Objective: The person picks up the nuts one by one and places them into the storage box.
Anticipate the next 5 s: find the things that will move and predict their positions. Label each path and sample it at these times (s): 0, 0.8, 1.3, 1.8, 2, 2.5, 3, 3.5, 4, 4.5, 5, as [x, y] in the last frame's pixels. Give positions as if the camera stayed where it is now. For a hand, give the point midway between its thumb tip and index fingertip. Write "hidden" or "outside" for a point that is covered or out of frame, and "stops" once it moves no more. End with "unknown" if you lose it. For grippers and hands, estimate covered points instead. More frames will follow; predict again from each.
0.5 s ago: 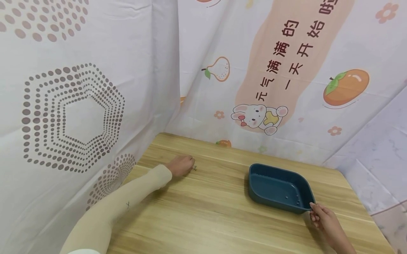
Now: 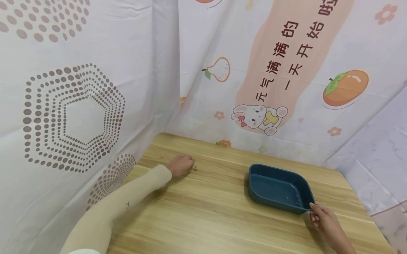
left hand: [188, 168] [189, 166] [191, 164] [193, 164] [195, 164] [198, 163] [205, 163] [212, 163] [216, 164] [220, 166] [224, 168]

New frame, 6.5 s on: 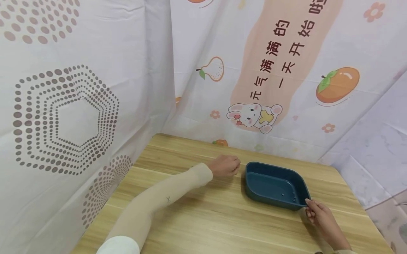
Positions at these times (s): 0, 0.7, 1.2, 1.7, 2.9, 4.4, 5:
left hand: [236, 170] [245, 172] [250, 177] [249, 177] [237, 173] [185, 173] [184, 172]

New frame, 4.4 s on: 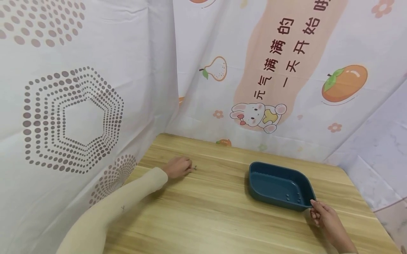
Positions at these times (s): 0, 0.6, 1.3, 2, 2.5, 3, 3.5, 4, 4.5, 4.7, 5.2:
left hand: [189, 172] [188, 171] [193, 171] [194, 172] [192, 170] [188, 171] [190, 170] [192, 168] [194, 166] [195, 166] [199, 165]

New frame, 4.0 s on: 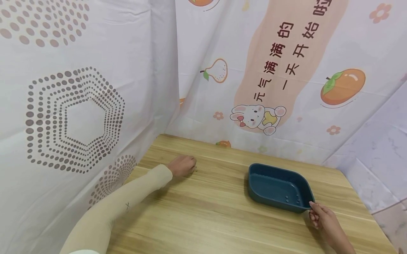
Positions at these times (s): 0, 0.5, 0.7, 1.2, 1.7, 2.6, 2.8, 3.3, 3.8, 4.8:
left hand: [191, 169] [194, 167] [195, 167] [199, 166] [203, 166] [210, 166] [211, 166] [215, 167] [219, 168] [230, 168]

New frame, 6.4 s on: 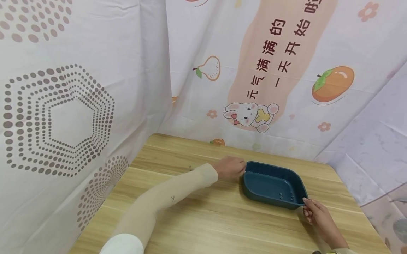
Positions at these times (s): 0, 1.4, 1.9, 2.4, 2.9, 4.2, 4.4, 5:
left hand: [242, 172] [247, 176] [247, 176] [235, 172] [213, 168] [185, 169] [186, 169] [187, 171]

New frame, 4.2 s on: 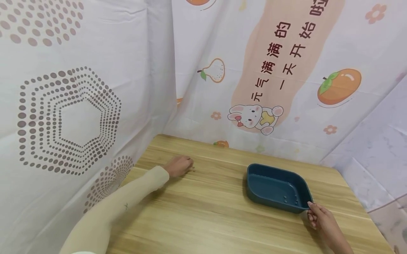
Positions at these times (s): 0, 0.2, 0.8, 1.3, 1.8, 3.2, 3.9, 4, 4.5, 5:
left hand: [188, 170] [190, 170] [191, 172] [190, 171] [190, 170] [194, 167] [199, 167] [200, 167] [205, 167] [211, 167]

